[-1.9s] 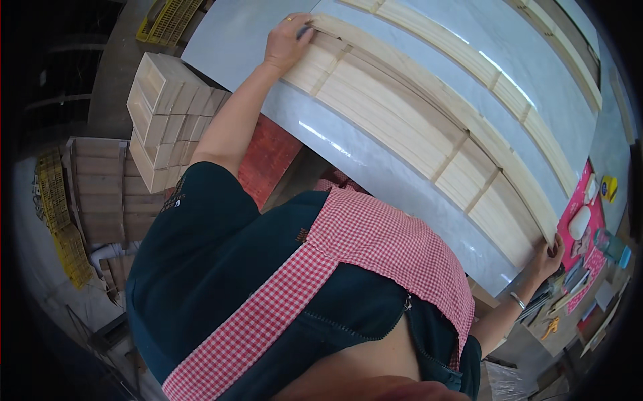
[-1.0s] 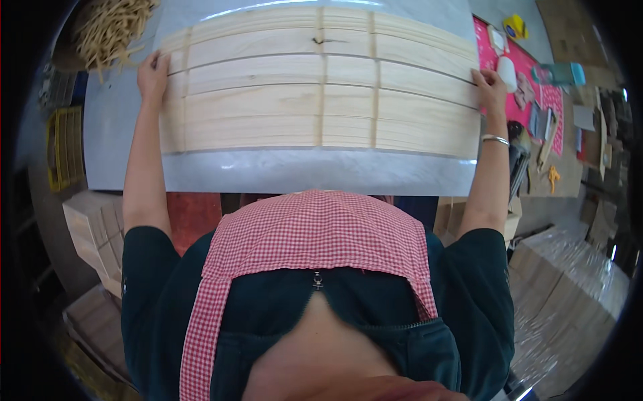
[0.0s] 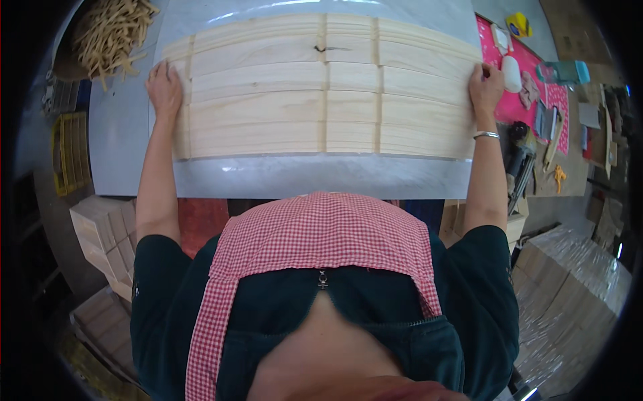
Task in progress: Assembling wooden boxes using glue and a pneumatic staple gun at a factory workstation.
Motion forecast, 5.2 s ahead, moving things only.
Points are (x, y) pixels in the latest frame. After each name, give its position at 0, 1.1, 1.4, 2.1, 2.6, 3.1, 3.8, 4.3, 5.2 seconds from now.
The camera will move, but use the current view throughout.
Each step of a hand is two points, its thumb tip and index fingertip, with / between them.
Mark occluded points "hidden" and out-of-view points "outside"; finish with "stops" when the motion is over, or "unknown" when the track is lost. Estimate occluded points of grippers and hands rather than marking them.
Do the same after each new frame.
grooved wooden strip (folds into box frame): (323, 137) (323, 137) (323, 137) (319, 136) (325, 134) (327, 130) (330, 124) (339, 125) (332, 127)
left hand: (172, 68)/(165, 60) (162, 97)/(154, 88) (164, 97)/(159, 85) (162, 115)/(156, 107) (257, 138)/(245, 96) unknown
right hand: (478, 67)/(482, 65) (480, 94)/(482, 89) (479, 94)/(481, 89) (480, 118)/(481, 112) (423, 61)/(436, 47) (339, 20)/(347, 13) (485, 100)/(490, 94) (485, 133)/(488, 128) (503, 162)/(515, 153)

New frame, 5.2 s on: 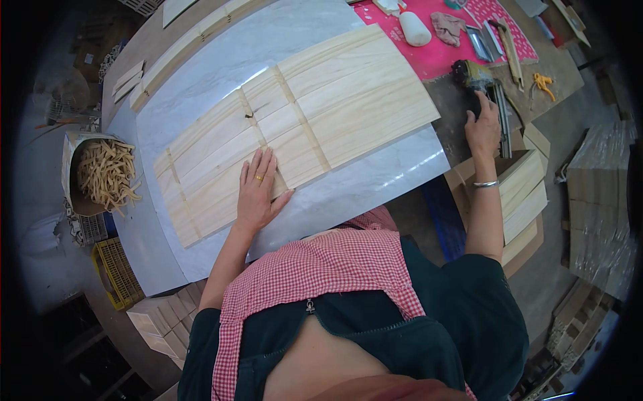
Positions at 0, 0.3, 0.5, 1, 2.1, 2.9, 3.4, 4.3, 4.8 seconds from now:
grooved wooden strip: (270, 151) (270, 151) (270, 151) (270, 151) (269, 160) (272, 159) (269, 159) (255, 158) (255, 158)
white glue bottle with red nozzle: (414, 28) (414, 28) (414, 28) (414, 28) (414, 28) (414, 28) (414, 28) (452, 17) (424, 36)
pneumatic staple gun: (484, 88) (497, 97) (494, 90) stops
left hand: (290, 191)/(276, 157) (291, 192)/(276, 157) (291, 192)/(274, 156) (292, 194)/(275, 156) (173, 194)/(169, 194) (171, 192)/(164, 191) (172, 195)/(164, 193) (305, 114)/(288, 88) unknown
right hand: (472, 113)/(477, 95) (463, 78)/(467, 69) (408, 65)/(411, 58) (399, 64)/(401, 58) (402, 63)/(403, 58) (404, 63)/(404, 56) (403, 67)/(405, 57) (444, 19)/(459, 23) (430, 27)/(440, 38)

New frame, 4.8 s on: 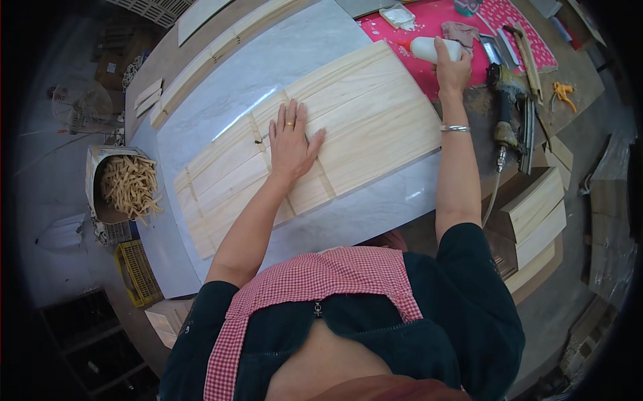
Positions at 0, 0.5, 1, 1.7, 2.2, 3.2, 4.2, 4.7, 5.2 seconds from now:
white glue bottle with red nozzle: (432, 49) (427, 46) (451, 73) (478, 113) (489, 138) (438, 58) (357, 81) (323, 82) (358, 130)
right hand: (438, 39)/(451, 50) (433, 38)/(446, 49) (458, 64)/(471, 71) (487, 104)/(494, 111) (500, 128)/(505, 133) (443, 49)/(458, 55) (363, 72)/(380, 74) (321, 72)/(344, 72) (359, 121)/(376, 121)

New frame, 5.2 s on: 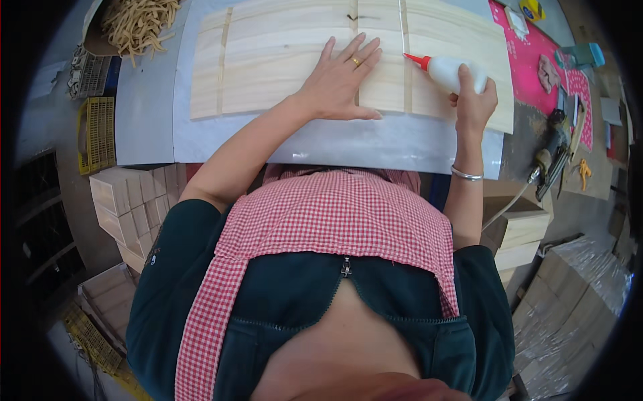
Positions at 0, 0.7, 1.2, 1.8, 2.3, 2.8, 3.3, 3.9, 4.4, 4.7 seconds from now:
white glue bottle with red nozzle: (452, 73) (454, 84) (393, 1) (408, 79) (411, 109) (273, 5) (265, 9) (258, 54) (254, 97) (289, 79)
right hand: (464, 68)/(470, 78) (465, 77)/(468, 84) outside/(416, 6) (416, 73)/(428, 79) (417, 97)/(426, 97) outside outside (257, 44)/(282, 39) (252, 87)/(277, 78) (303, 71)/(323, 58)

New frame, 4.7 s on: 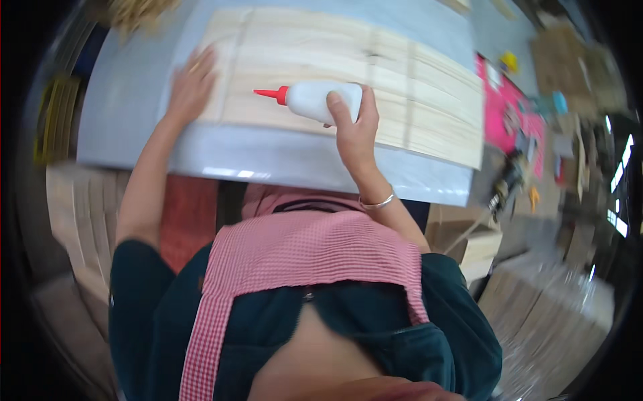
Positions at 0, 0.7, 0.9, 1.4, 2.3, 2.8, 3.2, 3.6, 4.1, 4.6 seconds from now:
grooved wooden strip (folds into box frame): (364, 130) (364, 130) (364, 130) (373, 103) (395, 87) (368, 121) (367, 135) (367, 137) (370, 141) (375, 135)
white glue bottle with red nozzle: (318, 100) (505, 108) stops
left hand: (213, 73)/(216, 52) (272, 132)/(279, 91) (270, 135)/(274, 96) (287, 107)/(288, 70) (267, 99)/(269, 88) (290, 101)/(300, 75) (321, 104)/(321, 82) (319, 128)/(320, 93) (310, 145)/(328, 92) (304, 148)/(321, 96)
right hand: (336, 96)/(350, 88) (497, 108)/(508, 111) (452, 141)/(467, 117) (441, 141)/(451, 118) (465, 131)/(471, 120) (390, 146)/(393, 142) (366, 150)/(377, 145) (366, 150)/(377, 145) (325, 154)/(310, 144) (357, 151)/(352, 133)

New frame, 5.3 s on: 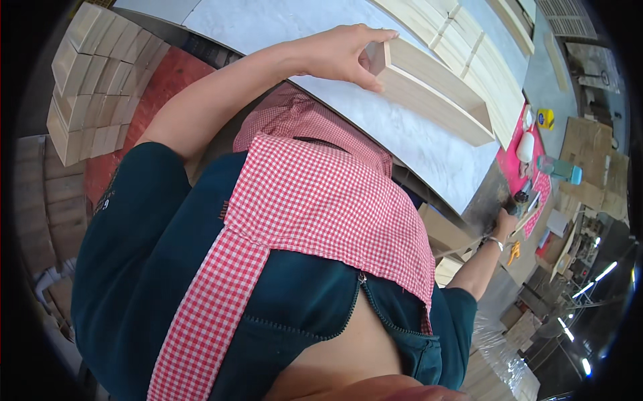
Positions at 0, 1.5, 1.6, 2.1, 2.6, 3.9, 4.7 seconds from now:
grooved wooden strip (folds into box frame): (434, 88) (466, 76) (466, 76) (466, 69) (468, 64) (395, 68) (396, 67)
pneumatic staple gun: (518, 206) (459, 159) (459, 159) (462, 164) (450, 159) (494, 216) (499, 209)
left hand: (373, 90)/(386, 39) (415, 83)/(420, 31) (415, 82)/(419, 31) (418, 77)/(417, 28) (421, 67)/(415, 32) (350, 2)/(325, 58) (331, 65)/(325, 59)
right hand: (514, 202)/(521, 206) (411, 172)/(435, 157) (409, 174)/(435, 159) (398, 181)/(430, 158) (392, 188)/(409, 159) (484, 225)/(498, 225) (519, 142)/(527, 154)

